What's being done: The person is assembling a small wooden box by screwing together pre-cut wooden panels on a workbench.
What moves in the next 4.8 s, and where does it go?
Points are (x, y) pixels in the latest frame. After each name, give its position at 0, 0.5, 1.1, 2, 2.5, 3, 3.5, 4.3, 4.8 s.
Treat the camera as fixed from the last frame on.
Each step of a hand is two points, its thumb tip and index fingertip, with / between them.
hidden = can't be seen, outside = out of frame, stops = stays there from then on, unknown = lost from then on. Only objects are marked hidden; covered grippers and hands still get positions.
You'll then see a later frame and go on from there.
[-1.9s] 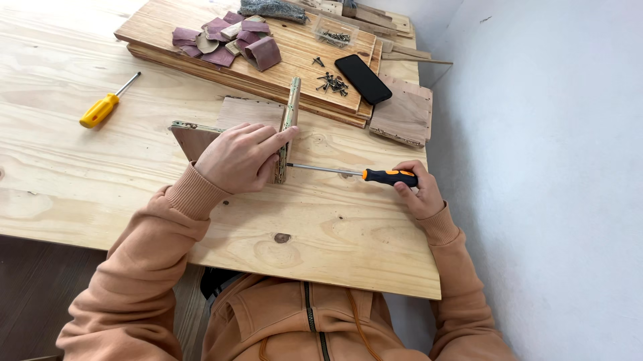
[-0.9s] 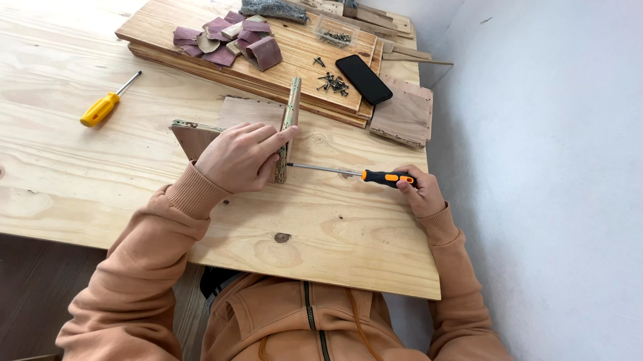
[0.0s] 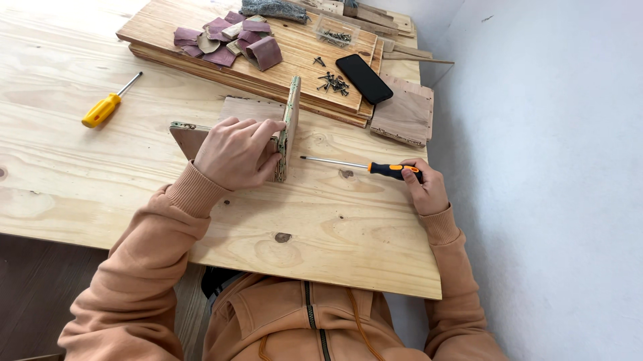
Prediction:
black and orange screwdriver: (375, 167) (364, 171) (370, 146) (370, 146) (370, 146) (370, 146) (370, 146) (370, 146) (365, 146)
small dark screw: hidden hidden hidden (306, 145) (301, 141) (299, 147) stops
left hand: (276, 158)/(280, 126) (282, 154)/(291, 126) (286, 170)/(290, 141) (296, 157)/(268, 134) (298, 154)/(271, 137) (297, 151)/(278, 136) (290, 153)/(273, 137) (293, 154)/(277, 134) (292, 148)/(292, 141)
right hand: (406, 167)/(400, 167) (386, 176)/(393, 169) (344, 99)/(342, 100) (315, 136)/(312, 129) (303, 141)/(302, 134) (300, 146)/(303, 140) (298, 151)/(300, 145) (295, 148)/(299, 153) (370, 157)/(366, 137)

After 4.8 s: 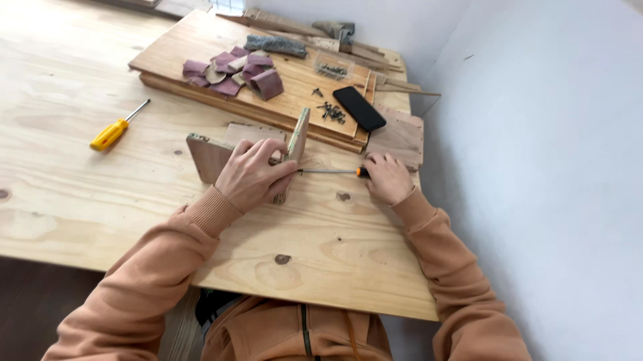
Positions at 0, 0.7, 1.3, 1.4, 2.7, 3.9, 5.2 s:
black and orange screwdriver: (362, 172) (380, 207) (385, 210) (386, 207) (376, 201) (373, 188) (375, 182)
left hand: (293, 173)/(293, 166) (293, 173)/(287, 172) (292, 176)/(285, 174) (290, 178)/(284, 175) (284, 179)/(278, 150) (292, 169)/(269, 160) (286, 167)/(269, 157)
right hand: (365, 183)/(361, 163) (384, 215)/(385, 199) (383, 214)/(384, 199) (389, 216)/(388, 198) (408, 209)/(412, 193) (411, 192)/(414, 176) (397, 192)/(413, 162)

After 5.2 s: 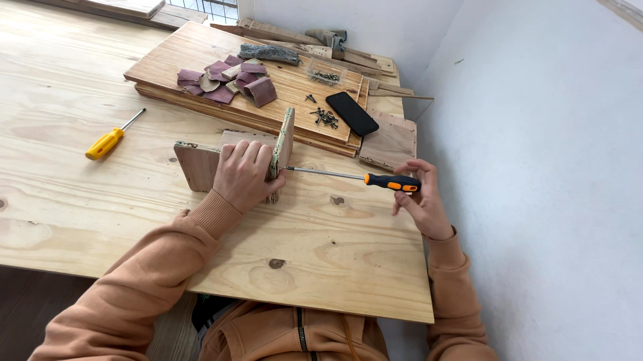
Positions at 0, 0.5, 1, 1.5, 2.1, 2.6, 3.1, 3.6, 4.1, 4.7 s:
right hand: (393, 191)/(408, 162) (400, 193)/(407, 167) (401, 192)/(400, 178) (400, 191)/(402, 178) (395, 196)/(399, 184) (406, 184)/(398, 197) (406, 182)/(398, 182) (396, 193)/(400, 179) (400, 183)/(399, 205) (397, 189)/(395, 185)

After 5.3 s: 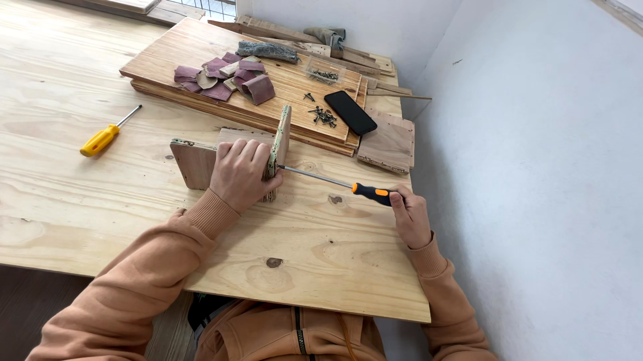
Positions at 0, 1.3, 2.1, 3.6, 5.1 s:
black and orange screwdriver: (358, 189) (355, 188) (344, 191) (361, 179) (340, 215)
left hand: (281, 170)/(264, 159) (280, 170)/(265, 159) (280, 170)/(264, 158) (281, 170)/(260, 156) (283, 169)/(282, 136)
right hand: (394, 193)/(386, 193) (393, 193)/(380, 195) (387, 198)/(378, 188) (396, 191)/(390, 189) (337, 106)/(335, 104)

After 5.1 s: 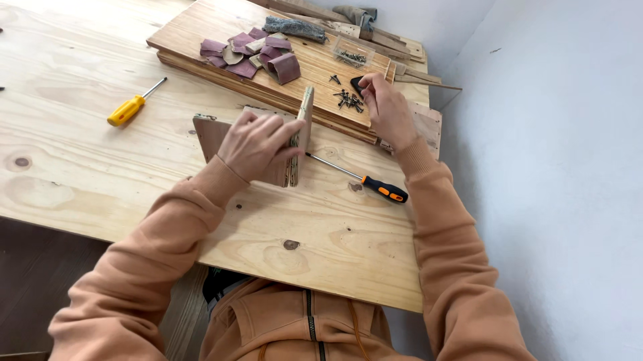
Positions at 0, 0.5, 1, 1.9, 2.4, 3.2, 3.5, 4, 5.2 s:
partly assembled wooden box panels: (279, 145) (291, 159) (302, 159) (277, 178) (287, 177) (280, 179) (281, 180) (281, 179) (271, 186)
small dark screw: (362, 91) hidden hidden (325, 162) (318, 162) (308, 162) (307, 163) (308, 162) (299, 178)
left hand: (305, 154)/(305, 120) (320, 119)/(316, 135) (335, 116)/(322, 126) (276, 150)/(285, 144) (303, 167)/(304, 152) (295, 162)/(303, 156) (300, 164)/(302, 161) (304, 183)/(301, 160) (286, 192)/(287, 164)
right hand: (364, 93)/(362, 90) (316, 186)/(307, 190) (307, 204)/(293, 206) (329, 163)/(324, 161) (323, 164)/(325, 162) (312, 166)/(314, 164) (314, 167)/(317, 168) (312, 163)/(316, 169) (300, 183)/(309, 188)

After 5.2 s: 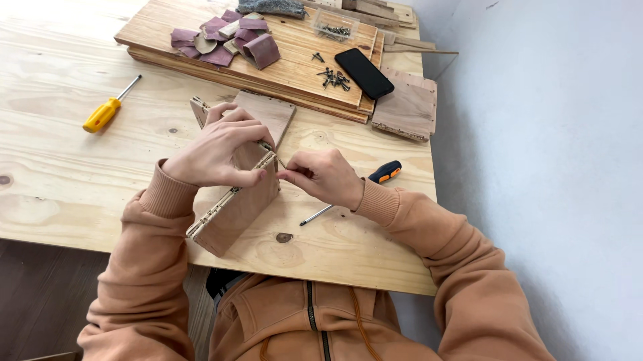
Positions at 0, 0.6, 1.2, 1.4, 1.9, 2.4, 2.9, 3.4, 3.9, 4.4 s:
black and orange screwdriver: (370, 179) (370, 179) (370, 179) (370, 179) (370, 179) (370, 179) (370, 179) (370, 179) (370, 179) (349, 182)
partly assembled wooden box panels: (251, 175) (251, 172) (231, 178) (230, 181) (253, 180) (276, 157) (272, 158) (274, 160) (273, 159) (267, 163)
small dark screw: (280, 163) (281, 167) (274, 162) (252, 161) (271, 155) (302, 139) (297, 137) (303, 140) (304, 143) hidden
left hand: (267, 180)/(266, 150) (260, 199)/(262, 145) (243, 161)/(240, 134) (244, 167)/(242, 143) (275, 172)/(269, 144) (286, 140)/(284, 133) (283, 145)/(283, 130) (301, 167)/(292, 133) (300, 165)/(296, 136) (292, 149)/(298, 148)
right hand: (281, 169)/(292, 174) (282, 175)/(292, 177) (274, 165)/(284, 169) (254, 168)/(268, 169) (273, 160)/(286, 165) (307, 140)/(316, 149) (300, 135)/(311, 148) (306, 125)/(316, 156) (317, 118)/(306, 157) (374, 188)/(364, 175)

